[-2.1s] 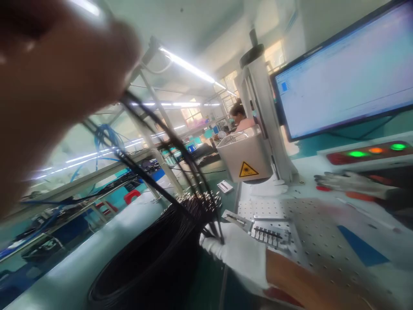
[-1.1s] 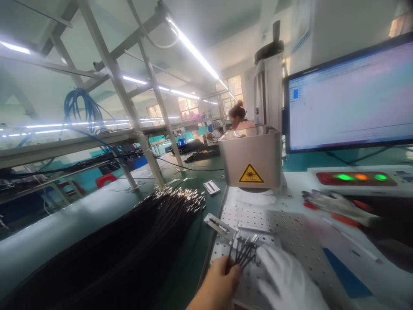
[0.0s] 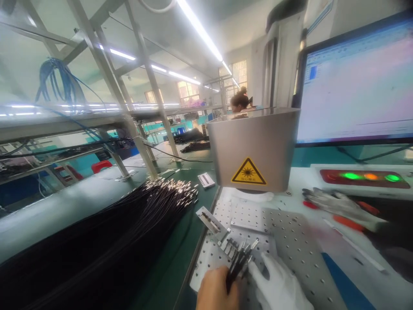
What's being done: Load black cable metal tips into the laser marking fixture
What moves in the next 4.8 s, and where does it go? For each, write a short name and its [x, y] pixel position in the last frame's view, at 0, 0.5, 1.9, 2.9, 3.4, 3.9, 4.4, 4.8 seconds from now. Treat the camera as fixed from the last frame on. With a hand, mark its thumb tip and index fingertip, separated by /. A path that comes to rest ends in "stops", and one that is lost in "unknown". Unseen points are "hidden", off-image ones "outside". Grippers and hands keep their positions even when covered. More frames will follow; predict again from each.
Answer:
bunch of black cables with metal tips: [237, 264] [235, 265] [227, 255] [234, 261] [233, 263] [232, 260] [228, 254] [228, 259]
left hand: [238, 281]/[227, 291] [236, 280]/[230, 292] [233, 262]/[224, 273] [239, 274]/[227, 285] [239, 276]/[235, 284] [234, 269]/[228, 276] [227, 262]/[217, 266] [222, 270]/[218, 284]
right hand: [268, 280]/[251, 262] [267, 282]/[251, 264] [266, 270]/[252, 262] [260, 255]/[257, 255] [267, 269]/[248, 262] [261, 268]/[245, 262] [257, 254]/[250, 250] [257, 257]/[251, 253]

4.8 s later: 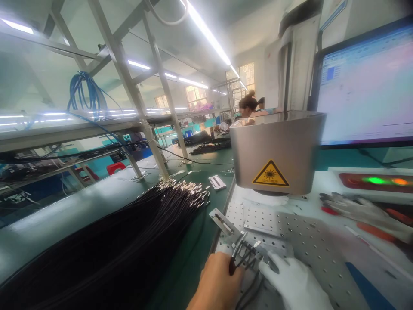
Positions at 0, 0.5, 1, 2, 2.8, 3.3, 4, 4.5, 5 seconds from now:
bunch of black cables with metal tips: [243, 261] [245, 266] [249, 269] [245, 269] [243, 273] [242, 272] [246, 275] [243, 272] [241, 269]
right hand: [273, 262]/[265, 257] [284, 288]/[258, 266] [284, 291]/[257, 268] [277, 282]/[255, 262] [275, 274]/[249, 256] [261, 258]/[252, 256] unknown

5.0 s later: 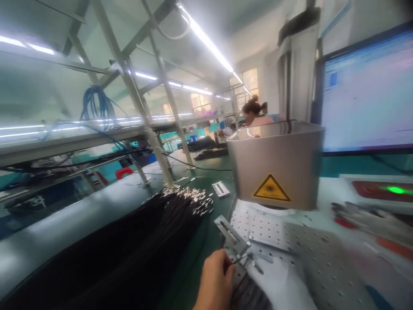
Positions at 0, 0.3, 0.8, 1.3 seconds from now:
bunch of black cables with metal tips: [245, 286] [249, 290] [252, 291] [254, 297]
left hand: [229, 267]/[231, 272] [229, 274]/[236, 274] [235, 279]/[243, 278] [239, 278]/[246, 275]

